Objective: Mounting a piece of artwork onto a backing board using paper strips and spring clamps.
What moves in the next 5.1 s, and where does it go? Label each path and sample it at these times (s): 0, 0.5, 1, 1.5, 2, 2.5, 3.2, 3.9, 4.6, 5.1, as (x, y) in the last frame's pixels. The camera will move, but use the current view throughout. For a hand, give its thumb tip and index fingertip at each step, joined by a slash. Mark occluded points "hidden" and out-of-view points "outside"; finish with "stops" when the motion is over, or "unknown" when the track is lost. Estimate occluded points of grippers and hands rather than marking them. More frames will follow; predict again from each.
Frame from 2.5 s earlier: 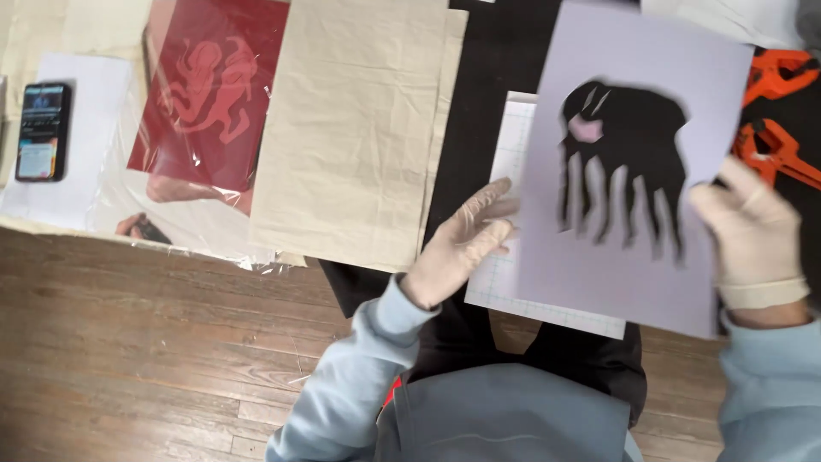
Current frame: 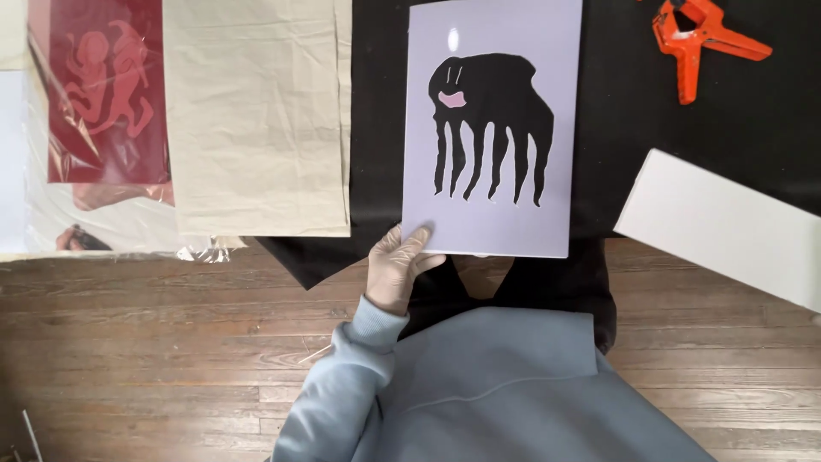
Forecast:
lavender artwork with black creature: (490, 126) (503, 40) (493, 75) (494, 88) (490, 91) (487, 96) stops
white paper strip: hidden (575, 216) (495, 203) (498, 207) (499, 210) (498, 211) (577, 176) (570, 177) (573, 179) (580, 180)
left hand: (419, 231)/(425, 223) (418, 190)/(424, 173) (435, 182)/(437, 171) (443, 185)/(409, 156) (449, 227)/(400, 138) (446, 224)/(398, 133) (444, 224)/(399, 134) (439, 219)/(399, 139) (441, 221)/(427, 156) (444, 221)/(431, 163)

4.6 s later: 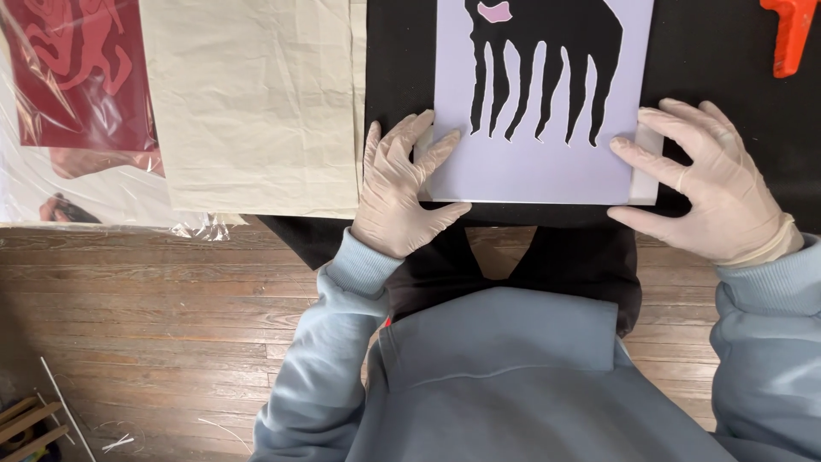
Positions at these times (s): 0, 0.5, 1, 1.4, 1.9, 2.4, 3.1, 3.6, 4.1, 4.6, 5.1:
lavender artwork with black creature: (541, 54) (551, 56) (548, 57) (538, 63) (530, 75) (550, 72) (558, 110) (533, 115) (540, 103) (560, 78) (532, 116)
white paper strip: (645, 173) (663, 172) (656, 170) (641, 180) (632, 189) (656, 188) (678, 151) (638, 156) (646, 156) (688, 144) (642, 151)
right hand: (618, 218)/(615, 152) (621, 218)/(620, 154) (622, 218)/(619, 149) (618, 219)/(616, 150) (619, 206)/(619, 147) (620, 203)/(624, 153) (624, 207)/(612, 187) (614, 205)/(606, 193) (619, 208)/(605, 190) (620, 205)/(611, 189) (613, 202)/(602, 184)

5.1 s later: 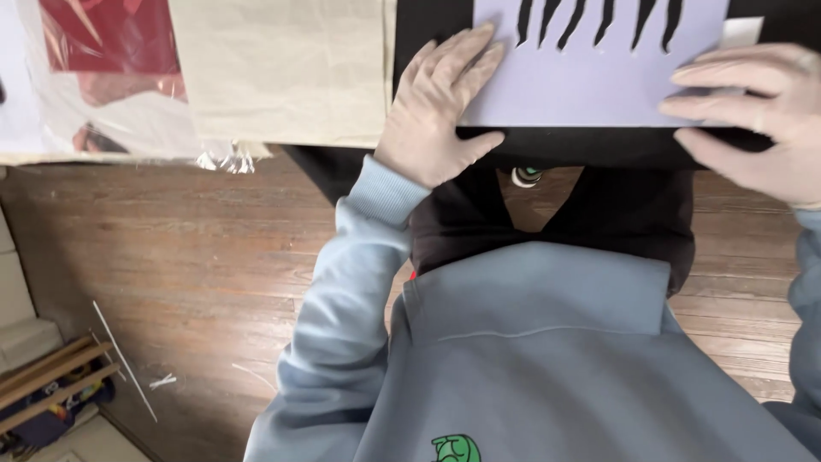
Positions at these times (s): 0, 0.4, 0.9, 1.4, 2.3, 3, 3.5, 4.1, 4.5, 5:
lavender artwork with black creature: (598, 13) (598, 5) outside outside stops
white paper strip: (741, 32) (739, 46) (786, 81) stops
white paper strip: hidden hidden hidden hidden hidden (675, 154) (613, 81) (618, 74) stops
left hand: (497, 137)/(499, 40) (525, 124)/(496, 40) (597, 91)/(622, 14) (595, 92)/(606, 50) (588, 31)/(578, 49) (534, 2)/outside (557, 24)/outside (585, 106)/(617, 12) (569, 127)/(592, 24) (571, 112)/(590, 24)
right hand: (676, 134)/(666, 111) (677, 138)/(671, 109) (690, 142)/(680, 117) (711, 140)/(693, 99) outside (805, 226)/(792, 142) (718, 142)/(703, 74) (709, 136)/(697, 70) stops

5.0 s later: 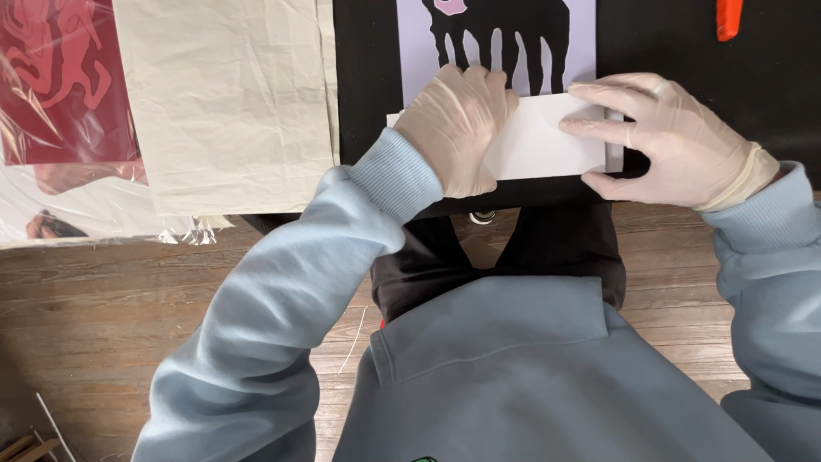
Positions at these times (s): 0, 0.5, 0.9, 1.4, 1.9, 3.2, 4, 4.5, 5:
lavender artwork with black creature: (498, 33) (498, 33) (498, 33) (498, 33) (498, 33) (485, 49) (489, 56) stops
white paper strip: (614, 154) (614, 154) (614, 154) (614, 154) (614, 154) (609, 128) (619, 159) (625, 156) (628, 162)
white paper strip: (511, 139) (509, 133) (509, 133) (508, 135) (507, 138) (496, 165) (500, 170) stops
orange spring clamp: (729, 18) (729, 18) (729, 18) (729, 18) (729, 18) (729, 18) outside (655, 279) (585, 256)
left hand: (482, 171)/(481, 103) (478, 173)/(482, 99) (481, 164)/(482, 101) (482, 168)/(486, 102) (490, 178)/(492, 98) (468, 188)/(473, 187) (477, 188)/(468, 181) (484, 184)/(475, 177) (488, 187)/(477, 181)
right hand: (588, 180)/(567, 131) (589, 175)/(563, 123) (588, 176)/(564, 128) (586, 175)/(564, 126) (554, 172)/(531, 149) (554, 185)/(527, 168) (710, 27)/outside (667, 327)/(668, 284) (591, 283)/(571, 266)

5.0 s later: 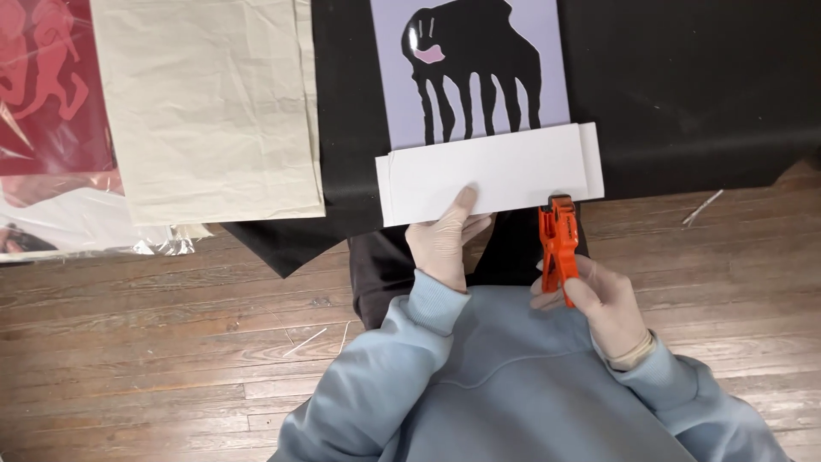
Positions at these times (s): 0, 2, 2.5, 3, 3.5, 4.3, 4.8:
lavender artwork with black creature: (473, 72) (471, 71) (472, 68) (478, 77) (480, 68) (484, 65) (486, 60)
white paper strip: (593, 160) (584, 163) (386, 184) (390, 175) (587, 156) (594, 153) (600, 147)
white paper strip: (488, 175) (483, 174) (473, 161) (484, 164) (495, 167) (501, 165) (503, 161)
orange spring clamp: (558, 244) (573, 207) stops
orange spring clamp: hidden (722, 65) (461, 193) (468, 196) (527, 387) (474, 272) (453, 225)
left hand: (470, 190)/(461, 186) (464, 188)/(463, 191) (458, 189)/(463, 184) (407, 191)/(415, 195) (417, 182)/(418, 185) (422, 182)/(425, 183) (425, 177)/(426, 180)
right hand: (568, 279)/(550, 266) (714, 113)/(761, 61) (490, 223)/(477, 158) (502, 223)/(491, 160) (542, 415)/(531, 365) (487, 286)/(470, 288) (461, 236)/(449, 243)

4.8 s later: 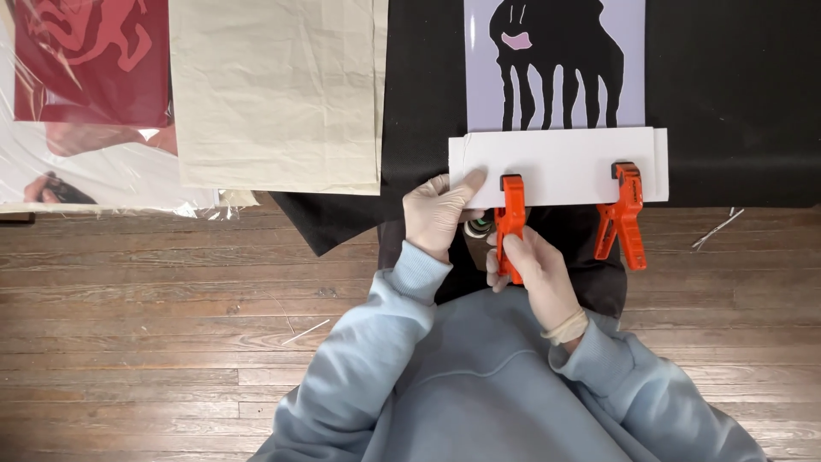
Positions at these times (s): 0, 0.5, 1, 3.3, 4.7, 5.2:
lavender artwork with black creature: (555, 64) (557, 57) (538, 81) (564, 121) (577, 127) (596, 58)
white paper strip: (662, 164) (663, 162) hidden (701, 183) (710, 143) (735, 59)
white paper strip: (559, 167) (565, 165) (578, 137) (654, 32) outside outside
orange spring clamp: (512, 225) (532, 217) stops
left hand: (479, 174)/(474, 177) (476, 170)/(473, 169) (454, 187)/(453, 189) (508, 224)/(490, 235) (505, 184)/(478, 211) (514, 130)/(462, 124)
right hand: (511, 237)/(494, 243) (529, 257)/(516, 228) (625, 179)/(616, 163) outside outside (612, 1)/outside

